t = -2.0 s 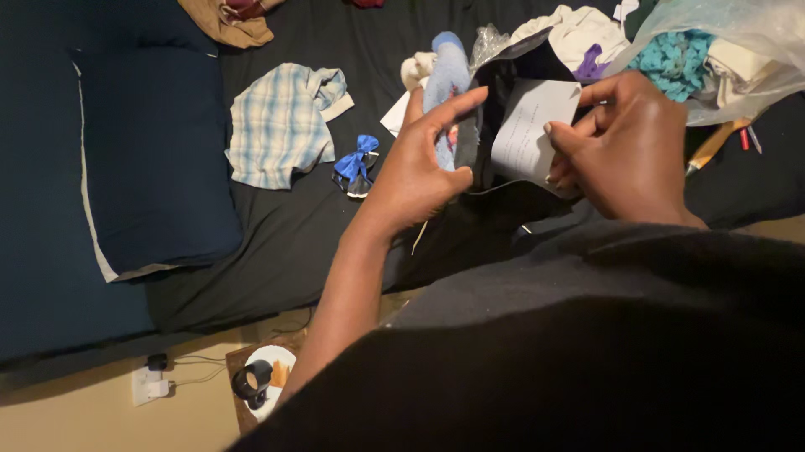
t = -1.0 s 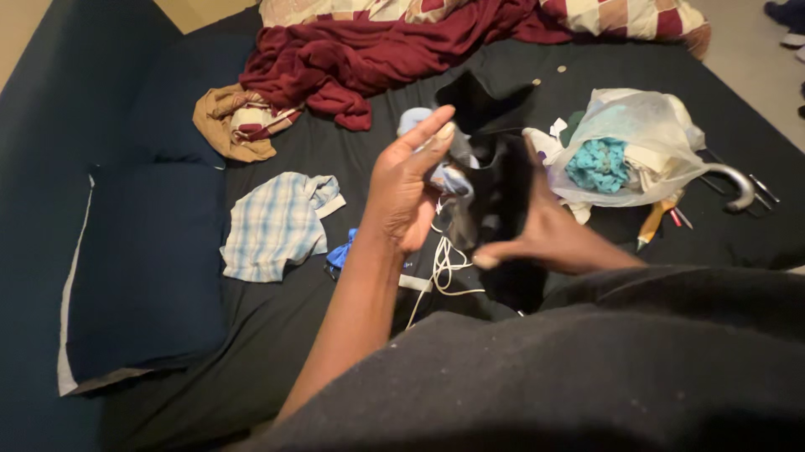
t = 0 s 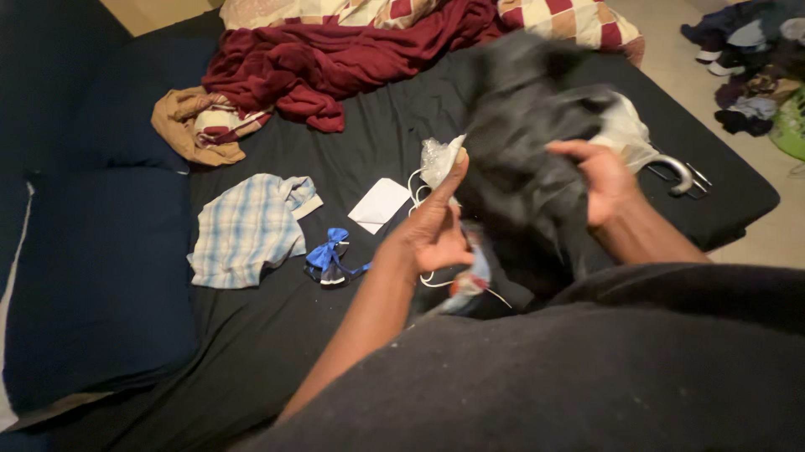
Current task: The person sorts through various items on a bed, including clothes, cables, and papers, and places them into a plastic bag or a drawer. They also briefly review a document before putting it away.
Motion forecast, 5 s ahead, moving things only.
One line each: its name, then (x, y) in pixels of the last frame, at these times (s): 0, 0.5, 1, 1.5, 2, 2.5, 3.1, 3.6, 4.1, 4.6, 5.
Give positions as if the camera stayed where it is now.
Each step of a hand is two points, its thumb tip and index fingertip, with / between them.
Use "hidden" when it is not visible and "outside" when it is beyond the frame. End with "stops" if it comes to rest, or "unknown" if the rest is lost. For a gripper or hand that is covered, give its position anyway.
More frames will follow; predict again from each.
black plastic bag: (528, 157) (457, 176) (496, 190) (572, 220) (584, 250) (594, 262) (602, 186) (578, 215) (566, 201) stops
light blue patterned sock: (468, 279) (445, 231) (425, 190) (525, 278) (483, 280) (512, 274) (566, 262) (548, 272) (507, 213) (494, 231) (467, 240)
translucent plastic bag of clothes: (623, 132) (623, 132) (623, 132) (623, 132) (623, 132) (618, 168) (655, 184) (645, 213) (595, 196) (572, 200) (546, 205)
purple wrapped bundle: (430, 188) (430, 188) (430, 188) (430, 188) (430, 188) (430, 188) (430, 188) (430, 188) (507, 305) (492, 307) (499, 312)
left hand: (450, 162)/(483, 201) (447, 185)/(458, 182) (479, 205)/(474, 177) (529, 236)/(528, 222) (496, 254)/(494, 252) (525, 245)/(523, 246) (575, 203)/(570, 203) (550, 212)/(549, 214) (505, 176)/(505, 176) (488, 190)/(487, 190) (463, 194)/(461, 190)
right hand: (553, 143)/(532, 144) (487, 195)/(513, 142) (493, 176)/(531, 160) (578, 214)/(587, 223) (595, 259)/(594, 267) (605, 261)/(617, 267) (590, 207)/(621, 173) (565, 238)/(551, 216) (532, 342)/(502, 323) (513, 325)/(506, 291) (512, 335)/(503, 306)

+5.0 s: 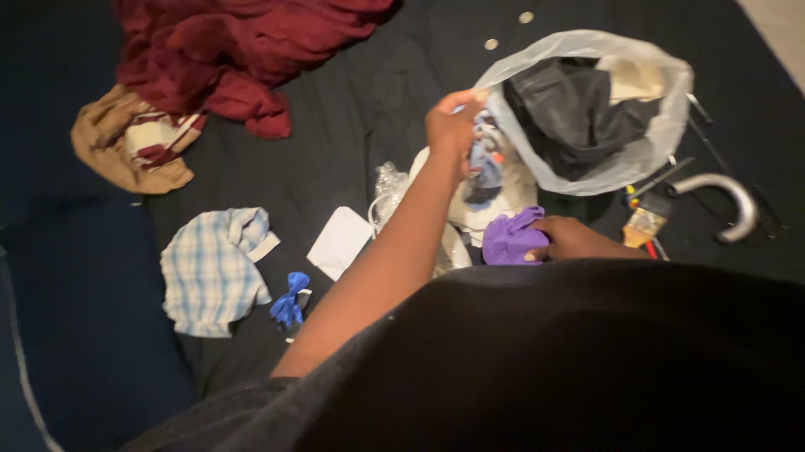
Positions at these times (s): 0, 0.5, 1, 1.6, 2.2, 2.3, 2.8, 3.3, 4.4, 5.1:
light blue patterned sock: (485, 157) (470, 199) (287, 387) outside outside outside outside outside outside outside
translucent plastic bag of clothes: (585, 113) (594, 151) (594, 151) hidden hidden hidden hidden hidden hidden hidden
purple wrapped bundle: (513, 239) (534, 161) (348, 220) outside outside outside outside outside hidden hidden
left hand: (483, 100)/(482, 94) (460, 139)/(467, 137) (313, 235)/(343, 228) outside outside outside outside outside outside outside
right hand: (528, 259)/(522, 228) (539, 180)/(566, 114) (368, 218)/(398, 159) outside outside outside outside outside outside outside

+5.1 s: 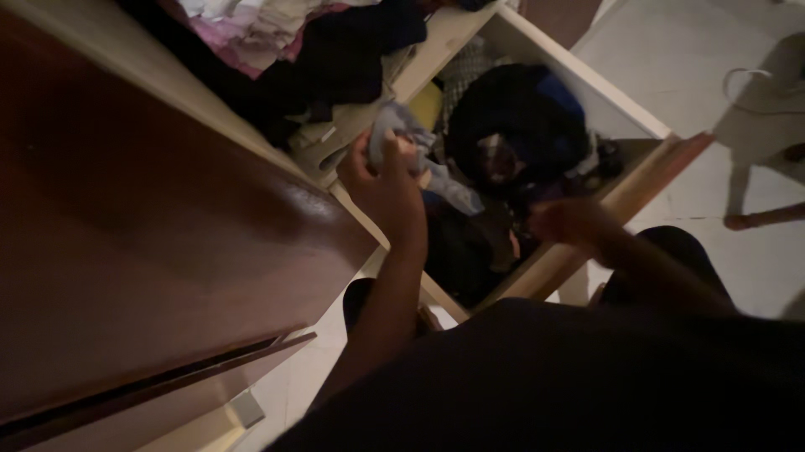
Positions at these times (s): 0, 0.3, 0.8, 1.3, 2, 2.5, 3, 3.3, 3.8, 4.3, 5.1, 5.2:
light blue patterned sock: (413, 153) (451, 184) (435, 177) (435, 166) (449, 186) (432, 204) (432, 204) (432, 204) hidden hidden hidden hidden
left hand: (397, 146)/(388, 143) (473, 247)/(447, 198) (439, 199)/(417, 183) (476, 232)/(440, 173) (462, 228)/(430, 188) (474, 261)/(452, 217) (542, 238)/(545, 202) (764, 256)/(766, 249) outside unknown
right hand: (538, 226)/(555, 192) (485, 244)/(493, 199) (490, 218)/(477, 211) (469, 237)/(469, 196) (470, 246)/(472, 211) (487, 286)/(466, 235) (607, 266)/(598, 217) outside outside outside outside outside

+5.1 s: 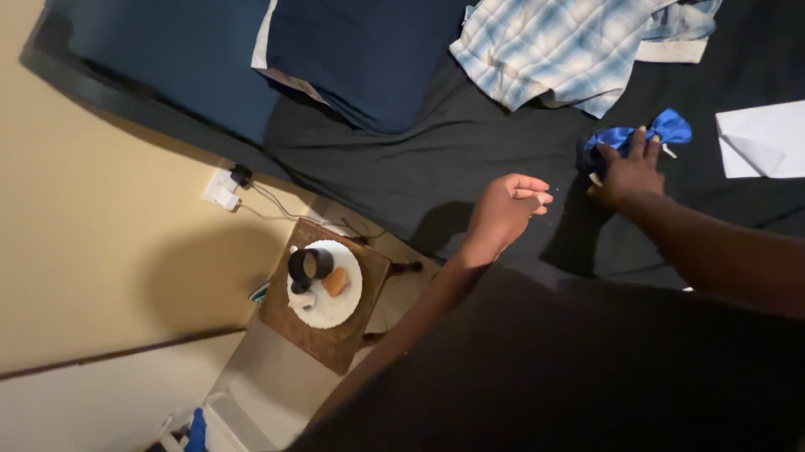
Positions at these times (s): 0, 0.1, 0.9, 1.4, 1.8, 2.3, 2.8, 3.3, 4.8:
blue bow tie: (648, 133) (656, 129) (719, 107) (571, 51) (674, 118) (787, 95) (737, 134) (718, 189) (648, 109)
white bow tie with black strap: (601, 166) (624, 152) (717, 152) outside outside (767, 186) (702, 166) (658, 173) (590, 116)
left hand: (539, 199)/(546, 189) (533, 199)/(541, 190) outside (618, 84)/(617, 86) (750, 192)/(761, 185) outside outside outside/(804, 366) (638, 188)/(755, 202)
right hand: (590, 184)/(603, 141) (618, 162)/(627, 150) outside outside outside outside outside outside outside

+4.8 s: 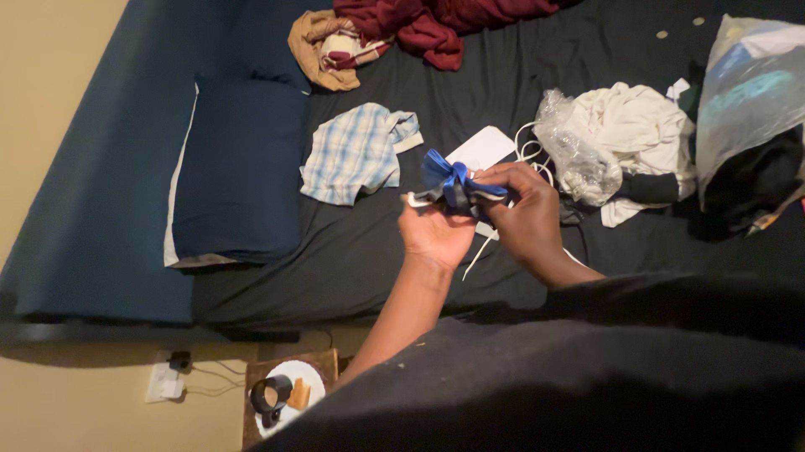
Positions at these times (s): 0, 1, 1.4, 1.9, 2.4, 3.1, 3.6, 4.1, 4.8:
blue bow tie: (455, 180) (444, 230) (478, 203) (561, 114) (649, 127) (503, 141) (546, 176) (515, 192) (522, 177)
white bow tie with black strap: (434, 197) (461, 186) (470, 182) (555, 80) (661, 20) hidden hidden hidden hidden
white cord: (531, 157) (531, 157) (531, 150) outside outside (638, 30) (754, 11) (644, 22) outside
left hand: (408, 190)/(444, 175) (458, 213)/(457, 220) (497, 209)/(491, 198) (586, 138)/(579, 117) (737, 65)/(721, 62) (491, 91)/(496, 106) (608, 151)/(583, 149) (530, 148)/(533, 156) (568, 160)/(559, 173)
right hand: (482, 198)/(484, 179) (539, 234)/(559, 198) (569, 206)/(578, 202) (579, 150)/(587, 127) (715, 9)/outside (564, 174)/(549, 187) (572, 101)/(560, 105) (535, 133)/(532, 120) (545, 163)/(544, 163)

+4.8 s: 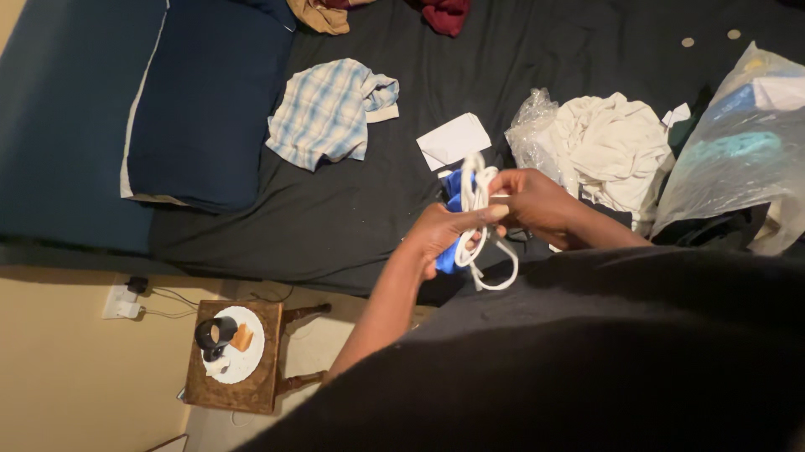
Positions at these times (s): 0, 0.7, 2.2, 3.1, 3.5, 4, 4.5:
blue bow tie: (452, 220) (434, 224) (475, 190) (477, 140) (474, 116) (494, 135) (493, 129)
white bow tie with black strap: hidden hidden hidden (450, 109) (447, 83) (476, 112) (474, 106)
white cord: (477, 213) (444, 206) (469, 144) (500, 141) (496, 109) (515, 166) (515, 141)
white cloth in clear wrap: (538, 141) (567, 143) (534, 122) (533, 115) (599, 107) (546, 155) (570, 158)
left hand: (499, 214)/(493, 220) (460, 189)/(461, 192) (485, 124)/(524, 120) (529, 117)/(515, 130) (525, 99)/(508, 96) (531, 144)/(526, 149) (520, 134)/(503, 145)
right hand: (483, 203)/(484, 200) (590, 201)/(609, 181) (614, 156)/(588, 142) (550, 136)/(589, 83) (600, 143)/(629, 86) (579, 157)/(631, 79) (617, 129)/(632, 131)

